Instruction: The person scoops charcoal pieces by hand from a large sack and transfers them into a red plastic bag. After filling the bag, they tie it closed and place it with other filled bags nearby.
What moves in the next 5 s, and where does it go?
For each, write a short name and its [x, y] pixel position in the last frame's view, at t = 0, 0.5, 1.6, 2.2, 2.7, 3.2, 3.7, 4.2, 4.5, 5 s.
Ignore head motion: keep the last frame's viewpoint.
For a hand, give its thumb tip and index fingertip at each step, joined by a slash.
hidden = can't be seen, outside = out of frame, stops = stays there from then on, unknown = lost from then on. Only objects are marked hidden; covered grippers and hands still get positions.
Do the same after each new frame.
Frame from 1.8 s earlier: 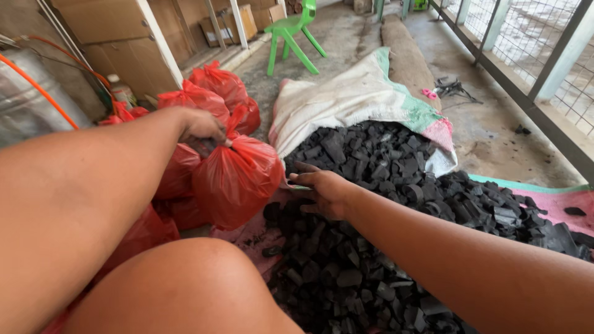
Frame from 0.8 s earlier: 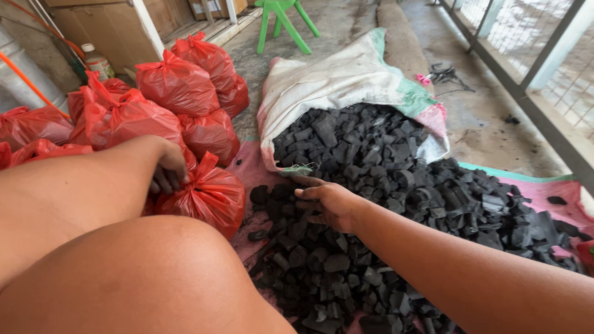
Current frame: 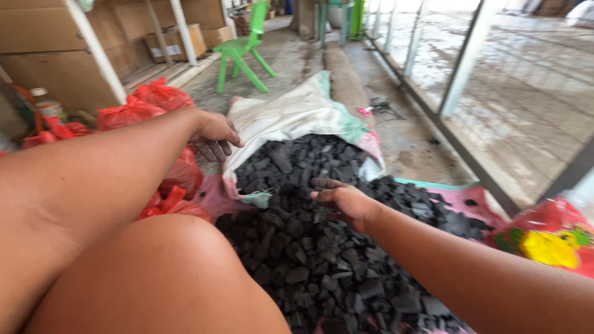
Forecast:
pack of red bags with frog print: [546, 241] [546, 241] [546, 241] [561, 258] [565, 259] [584, 248] [592, 265] outside outside outside
left hand: [244, 144]/[238, 144] [335, 123]/[331, 102] [501, 268]/[465, 222] [504, 282]/[474, 243] [535, 295]/[510, 246] outside outside outside outside/[585, 239] [565, 227]/[549, 226]
right hand: [314, 195]/[311, 182] [402, 209]/[406, 185] outside [592, 259]/outside outside outside outside outside outside outside

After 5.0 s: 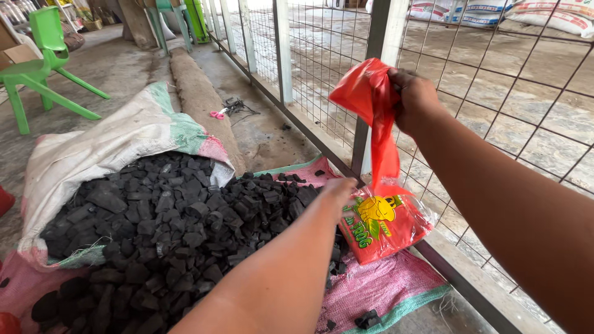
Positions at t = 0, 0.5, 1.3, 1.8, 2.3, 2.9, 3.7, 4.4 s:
pack of red bags with frog print: [385, 221] [382, 247] stops
open red plastic bag: [373, 107] [359, 142] [297, 240] [276, 268] [262, 307] [314, 249] [307, 261] [304, 259]
left hand: [357, 179]/[353, 181] [328, 180]/[356, 214] [266, 221]/[263, 226] [283, 225]/[291, 241] [290, 250]/[286, 270] [253, 282]/[253, 281] [240, 242]/[239, 235] [245, 256]/[255, 253]
right hand: [395, 70]/[387, 69] [401, 105]/[382, 90] [344, 197]/[347, 188] [279, 261]/[283, 248] [280, 290]/[284, 279] [362, 230]/[355, 231] [344, 243]/[340, 236] [357, 216]/[345, 214]

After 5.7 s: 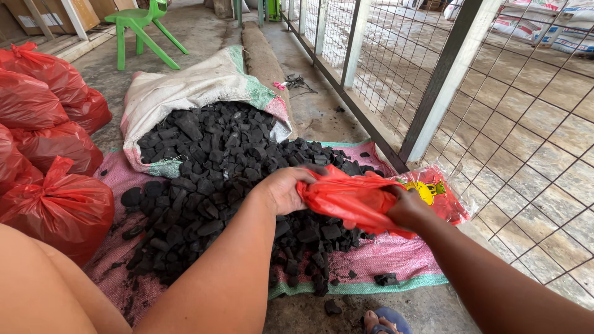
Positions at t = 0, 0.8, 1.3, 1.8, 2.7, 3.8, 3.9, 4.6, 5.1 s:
open red plastic bag: [353, 199] [327, 192] [365, 206] [376, 205] [375, 246] [373, 253] stops
handful of charcoal pieces: hidden hidden hidden hidden hidden [302, 256] [302, 254] [302, 229] [368, 221]
left hand: [314, 179]/[322, 173] [345, 195]/[343, 172] [339, 244]/[332, 207] [351, 238]/[341, 201] [354, 230]/[346, 229] [293, 257]/[280, 252] [294, 252]/[284, 251] [294, 224]/[296, 219] [360, 215]/[363, 204]
right hand: [387, 215]/[385, 192] [399, 230]/[395, 226] [401, 227]/[415, 228] [366, 224]/[376, 209] [387, 227]/[386, 227] [319, 289]/[310, 239] [315, 282]/[309, 237] [310, 251]/[304, 213] [373, 245]/[375, 200]

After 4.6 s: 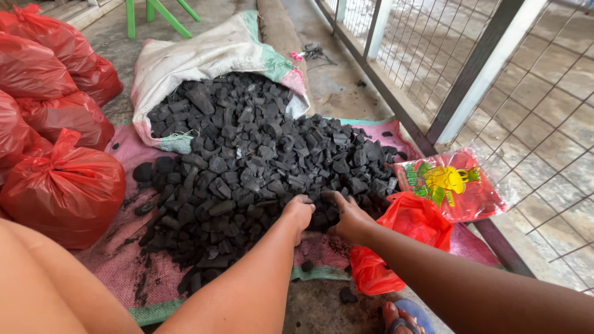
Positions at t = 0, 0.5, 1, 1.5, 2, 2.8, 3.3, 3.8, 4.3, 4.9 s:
open red plastic bag: [405, 239] [405, 239] [405, 239] [407, 259] [395, 249] stops
handful of charcoal pieces: [322, 212] [399, 209] [416, 255] [397, 249] stops
handful of charcoal pieces: hidden hidden hidden hidden hidden [286, 249] [306, 209] [320, 218] [319, 213] [318, 214]
left hand: [313, 205]/[315, 200] [388, 200]/[391, 188] [409, 250]/[413, 232] [368, 222]/[377, 218] [290, 205]/[287, 210] [276, 222]/[254, 239] [289, 198]/[294, 215] [296, 202]/[306, 214] [299, 198]/[298, 217] [301, 197]/[295, 213]
right hand: [330, 235]/[325, 194] [401, 235]/[408, 185] [420, 265]/[431, 220] [414, 254]/[414, 217] [339, 244]/[335, 220] [288, 281]/[301, 237] [317, 222]/[319, 201] [329, 208]/[325, 178] [345, 238]/[314, 183] [342, 241]/[315, 186]

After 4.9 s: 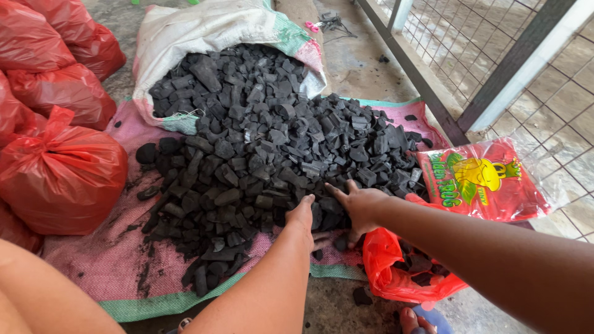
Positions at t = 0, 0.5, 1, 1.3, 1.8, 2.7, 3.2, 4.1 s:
open red plastic bag: [410, 258] [410, 258] [410, 258] [410, 258] [410, 258] [410, 258] [425, 253] [419, 253]
handful of charcoal pieces: [330, 213] [329, 214] [329, 215] [329, 212] [343, 187] [440, 241] [425, 249] [417, 252]
left hand: [312, 194]/[305, 210] [314, 195]/[312, 207] [311, 195]/[311, 206] [313, 193]/[317, 205] [321, 175]/[327, 177] [420, 221]/[432, 230] [418, 232]/[418, 235] [372, 252]/[371, 251]
right hand: [358, 248]/[328, 182] [360, 250]/[328, 186] [363, 232]/[332, 183] [352, 235]/[335, 182] [365, 219]/[350, 162] [471, 269]/[435, 221] [465, 270]/[439, 217] [460, 264]/[438, 250]

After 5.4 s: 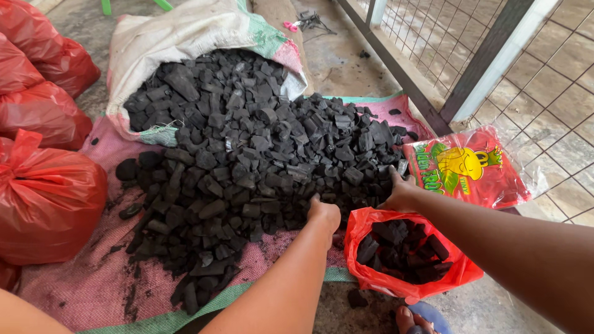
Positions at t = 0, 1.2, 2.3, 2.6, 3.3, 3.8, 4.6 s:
handful of charcoal pieces: [360, 197] [361, 194] [383, 172] [425, 209] [415, 249] [403, 249] [403, 249]
left hand: [330, 212]/[318, 195] [347, 186]/[329, 173] [363, 162]/[350, 142] [399, 199]/[391, 176] [396, 229]/[403, 228] [383, 223]/[371, 223] [301, 209]/[288, 210]
right hand: [376, 212]/[392, 165] [359, 190]/[368, 167] [379, 170]/[371, 150] [420, 207]/[407, 190] [415, 242]/[413, 225] [444, 238]/[428, 206] [366, 186]/[368, 179]

